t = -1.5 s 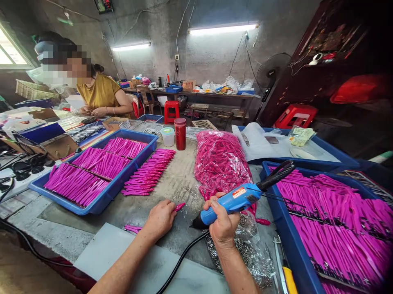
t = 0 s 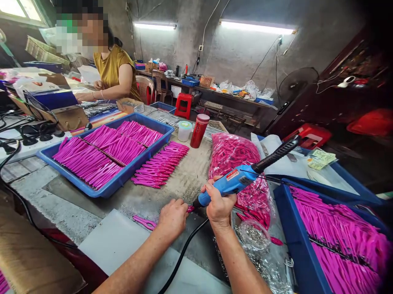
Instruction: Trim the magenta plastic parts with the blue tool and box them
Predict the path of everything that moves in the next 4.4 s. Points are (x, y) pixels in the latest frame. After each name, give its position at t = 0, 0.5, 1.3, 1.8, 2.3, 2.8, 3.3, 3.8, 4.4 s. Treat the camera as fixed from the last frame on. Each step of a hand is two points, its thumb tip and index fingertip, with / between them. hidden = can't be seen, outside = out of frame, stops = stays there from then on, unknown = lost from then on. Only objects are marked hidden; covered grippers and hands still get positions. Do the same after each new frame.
blue corded electric tool: (231, 182) (228, 180) (199, 162) (256, 207) (263, 217) (262, 217) (262, 216) (261, 215) (260, 214)
magenta plastic part: (188, 210) (189, 211) (190, 210) (170, 215) (159, 225) (152, 222) stops
magenta plastic part: hidden hidden hidden hidden hidden hidden hidden (152, 187) (170, 203)
left hand: (185, 214)/(185, 216) (185, 214)/(186, 216) (186, 213)/(186, 215) (166, 215)/(167, 219) (153, 220)/(154, 228) (147, 184)/(151, 183) (150, 181)/(154, 181) (148, 181)/(153, 179) (165, 203)/(166, 202)
right hand: (209, 183)/(215, 180) (205, 181)/(212, 178) (185, 173)/(192, 174) (232, 199)/(239, 198) (239, 209)/(244, 207) stops

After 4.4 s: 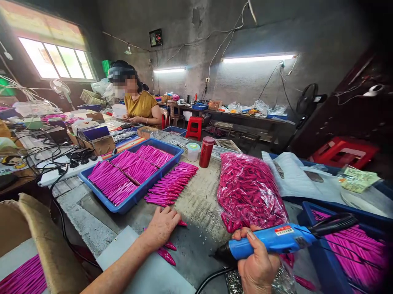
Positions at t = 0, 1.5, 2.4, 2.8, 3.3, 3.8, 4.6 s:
magenta plastic part: (179, 223) (192, 223) (189, 237) (191, 232) (194, 234) (194, 232) (189, 222)
left hand: (175, 222)/(176, 222) (186, 222)/(186, 227) (183, 235)/(185, 238) (183, 232)/(184, 235) (188, 233)/(187, 239) (186, 232)/(186, 235) (185, 223)/(184, 228)

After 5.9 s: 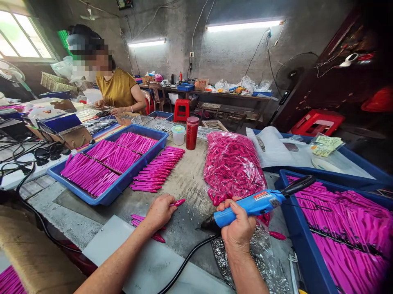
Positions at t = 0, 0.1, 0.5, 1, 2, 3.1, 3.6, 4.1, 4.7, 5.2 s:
blue corded electric tool: (250, 207) (250, 207) (251, 206) (250, 206) (248, 205) (203, 176) (199, 176) (189, 174) (232, 197) (240, 203)
magenta plastic part: (177, 203) (177, 203) (177, 204) (177, 204) (179, 204) (180, 204) (180, 205) (180, 205) (182, 214) (185, 221)
left hand: (174, 207)/(174, 210) (174, 208)/(174, 210) (174, 207)/(174, 209) (173, 207)/(174, 210) (175, 208)/(174, 211) (175, 207)/(178, 210) (176, 208)/(179, 210) (177, 207)/(179, 210) (178, 215)/(177, 219) (181, 222)/(178, 227)
right hand: (233, 201)/(236, 200) (233, 200)/(236, 200) (233, 200)/(236, 201) (233, 201)/(236, 200) (229, 200)/(233, 199) (184, 179)/(193, 175) (178, 180)/(188, 176) (171, 182)/(181, 177) (206, 195)/(216, 190) (214, 201)/(223, 197)

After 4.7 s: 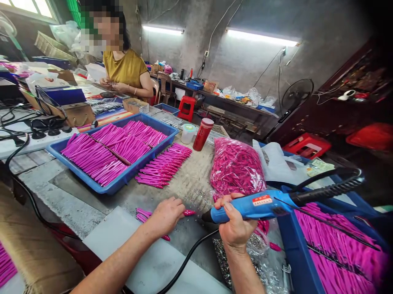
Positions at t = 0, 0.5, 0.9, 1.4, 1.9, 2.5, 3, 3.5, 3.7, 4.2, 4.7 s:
blue corded electric tool: (253, 207) (258, 214) (257, 214) (262, 216) stops
magenta plastic part: (187, 213) (189, 221) (188, 219) (187, 213) (188, 217) (188, 216) (185, 213) stops
left hand: (182, 214)/(180, 217) (185, 222)/(181, 225) (184, 220)/(181, 224) (183, 214)/(181, 217) (184, 217)/(181, 220) (183, 215)/(180, 220) stops
right hand: (226, 200)/(234, 197) (232, 208)/(239, 204) (233, 209)/(239, 205) (238, 210)/(243, 207) (239, 209)/(242, 207) (239, 209)/(242, 207) stops

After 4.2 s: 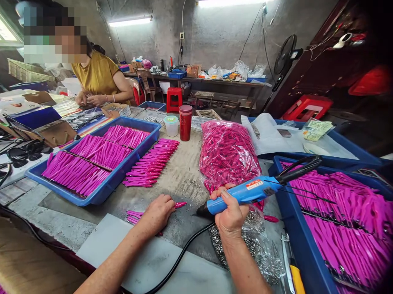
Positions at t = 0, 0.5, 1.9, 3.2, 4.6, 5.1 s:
blue corded electric tool: (244, 193) (244, 193) (200, 171) (243, 202) (252, 205) (252, 203)
magenta plastic part: (178, 205) (178, 206) (173, 207) (147, 219) stops
magenta plastic part: hidden hidden hidden hidden (146, 187) (168, 198)
left hand: (174, 206)/(172, 213) (175, 207)/(172, 214) (176, 208)/(176, 214) (155, 213)/(152, 220) (146, 188)/(146, 186) (162, 200)/(163, 200)
right hand: (224, 191)/(228, 187) (224, 191)/(228, 188) (180, 176)/(189, 172) (216, 199)/(226, 193) (225, 202)/(232, 197) (227, 199)/(233, 196)

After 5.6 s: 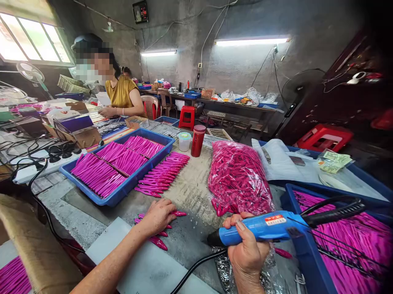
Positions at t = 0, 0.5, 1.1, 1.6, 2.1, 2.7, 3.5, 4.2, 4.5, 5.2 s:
blue corded electric tool: (263, 227) (263, 227) (264, 227) (264, 227) (262, 225) (228, 195) (217, 190) (227, 197) (258, 218) (267, 225)
magenta plastic part: (177, 214) (185, 212) (187, 212) (188, 212) (189, 213) (191, 214) (190, 214) (190, 213) (193, 220) (195, 225)
left hand: (175, 214)/(174, 217) (183, 213)/(181, 217) (185, 214)/(184, 216) (185, 216)/(185, 217) (185, 216)/(186, 217) (187, 217)/(186, 218) (187, 216)/(188, 218) (187, 215)/(187, 218) (189, 221)/(188, 224) (191, 226)/(189, 229)
right hand: (239, 220)/(244, 217) (239, 219)/(244, 216) (240, 218)/(245, 217) (240, 219)/(244, 216) (238, 218)/(243, 215) (206, 194)/(215, 190) (196, 190)/(205, 186) (204, 194)/(214, 191) (231, 209)/(240, 207) (240, 217)/(247, 215)

